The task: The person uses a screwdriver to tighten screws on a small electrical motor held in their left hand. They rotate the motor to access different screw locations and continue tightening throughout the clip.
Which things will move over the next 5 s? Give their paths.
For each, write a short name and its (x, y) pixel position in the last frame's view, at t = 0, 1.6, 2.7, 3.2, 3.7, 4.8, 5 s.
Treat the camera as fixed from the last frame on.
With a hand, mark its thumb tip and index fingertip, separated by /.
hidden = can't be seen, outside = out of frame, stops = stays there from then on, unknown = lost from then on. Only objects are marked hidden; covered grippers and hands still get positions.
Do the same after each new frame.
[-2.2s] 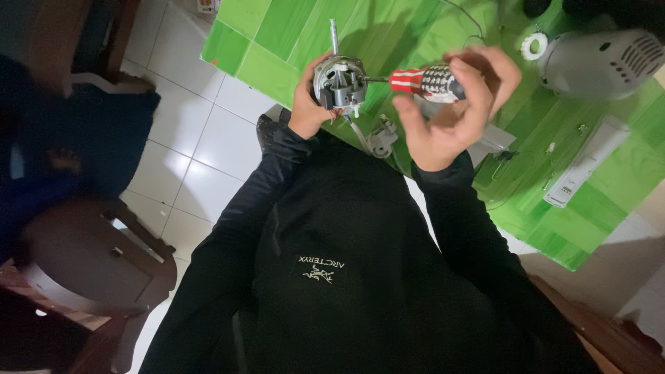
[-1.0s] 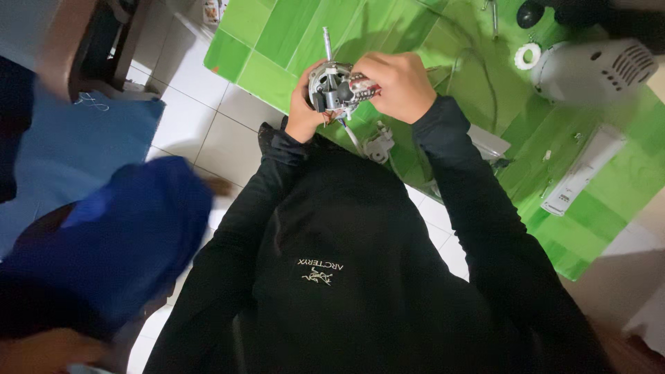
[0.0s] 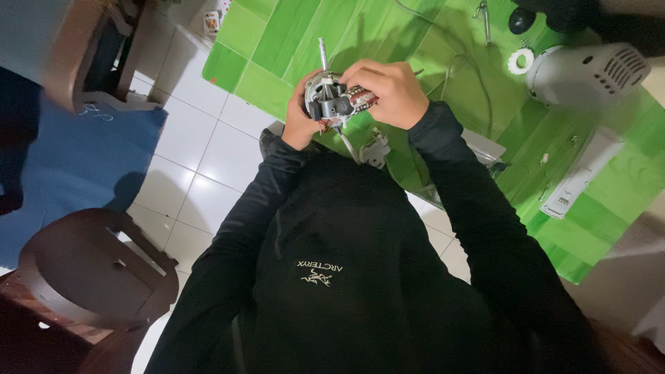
small metal electric motor with shaft: (326, 99) (327, 99) (331, 99) (332, 101) (333, 97) (340, 94) (341, 96)
screwdriver with red, white and black handle: (363, 100) (365, 106) hidden hidden hidden (372, 86) (371, 89)
left hand: (333, 123)/(321, 70) (331, 126)/(324, 70) (332, 123)/(324, 71) (333, 123)/(324, 72) (338, 122)/(327, 70) (347, 119)/(332, 68) (348, 119)/(333, 68)

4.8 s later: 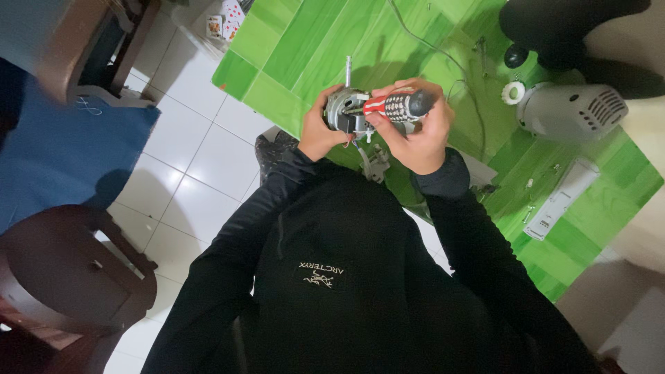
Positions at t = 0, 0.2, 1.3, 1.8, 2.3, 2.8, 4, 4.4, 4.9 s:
screwdriver with red, white and black handle: (389, 106) (388, 108) (392, 112) (375, 120) (373, 123) (378, 112) (385, 119) (380, 117) (379, 117)
right hand: (369, 113)/(400, 85) (368, 116)/(399, 88) (368, 122)/(407, 94) (347, 132)/(390, 103) (357, 128)/(364, 98) (358, 125)/(393, 89) (382, 138)/(398, 114) (370, 136)/(383, 115) (368, 146)/(382, 120)

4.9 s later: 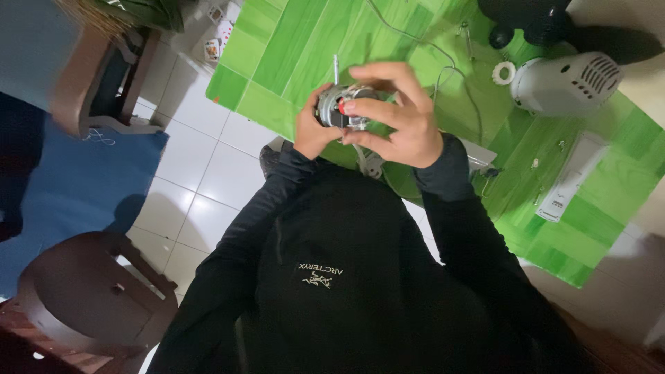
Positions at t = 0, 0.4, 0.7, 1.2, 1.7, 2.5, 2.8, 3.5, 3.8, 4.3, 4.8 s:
screwdriver with red, white and black handle: (351, 107) (358, 107) (365, 107) (365, 116) (368, 114) (359, 112) (364, 119) (371, 120) (371, 115) (384, 112) (390, 114)
right hand: (347, 137)/(352, 108) (355, 127)/(365, 96) (357, 125)/(381, 94) (350, 138)/(373, 111) (341, 125)/(383, 95) (354, 130)/(370, 97) (348, 133)/(376, 105) (356, 138)/(385, 106) (367, 127)/(397, 108) (376, 128)/(416, 100) (392, 125)/(418, 105)

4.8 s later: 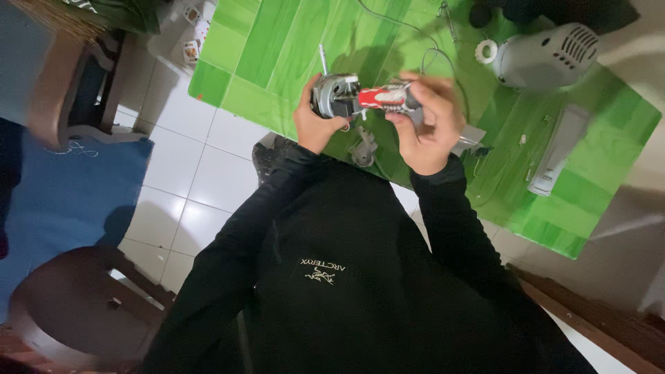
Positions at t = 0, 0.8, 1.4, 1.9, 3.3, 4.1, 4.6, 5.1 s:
screwdriver with red, white and black handle: (384, 98) (404, 113) (403, 111) (398, 109) (400, 96) (395, 104) (389, 97) (387, 93)
right hand: (386, 110)/(413, 86) (395, 114)/(446, 107) (397, 109)/(441, 102) (392, 113)/(434, 100) (396, 102)/(430, 75) (394, 116)/(424, 89) (388, 103)/(418, 80) (387, 101)/(414, 74)

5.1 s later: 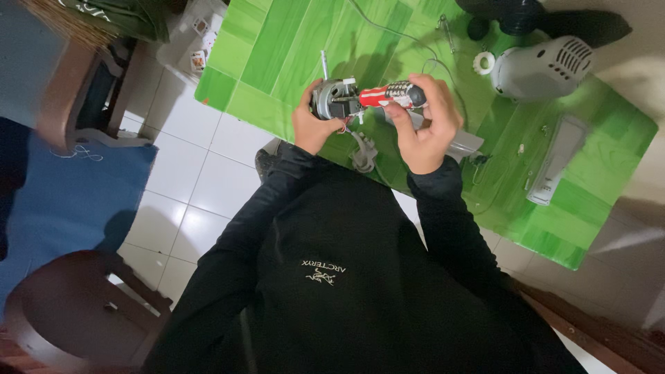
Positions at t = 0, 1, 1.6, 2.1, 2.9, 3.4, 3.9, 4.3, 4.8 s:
right hand: (385, 104)/(411, 78) (399, 104)/(427, 74) (401, 109)/(433, 78) (407, 113)/(430, 89) (400, 116)/(427, 90) (407, 108)/(430, 84) (401, 110)/(433, 89) (408, 103)/(436, 85) (405, 108)/(434, 91)

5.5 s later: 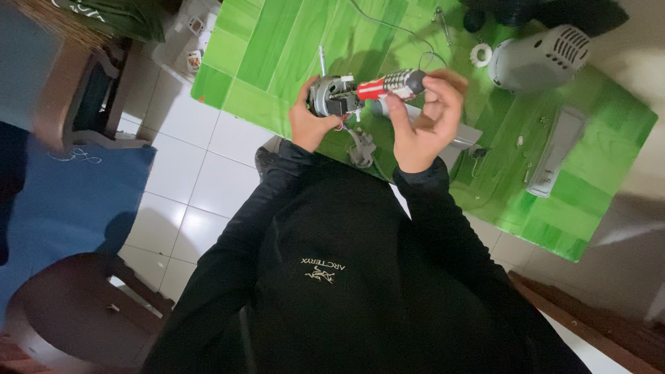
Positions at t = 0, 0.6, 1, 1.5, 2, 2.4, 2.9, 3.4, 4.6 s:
screwdriver with red, white and black handle: (383, 87) (382, 86) (385, 85) (383, 96) (381, 92) (385, 95) (380, 89) (384, 85) (396, 93)
right hand: (392, 100)/(428, 80) (391, 94)/(421, 73) (396, 99)/(419, 77) (389, 107)/(424, 88) (394, 106)/(425, 87) (386, 105)/(430, 87) (383, 104)/(423, 81) (383, 99)/(428, 68) (385, 92)/(434, 55)

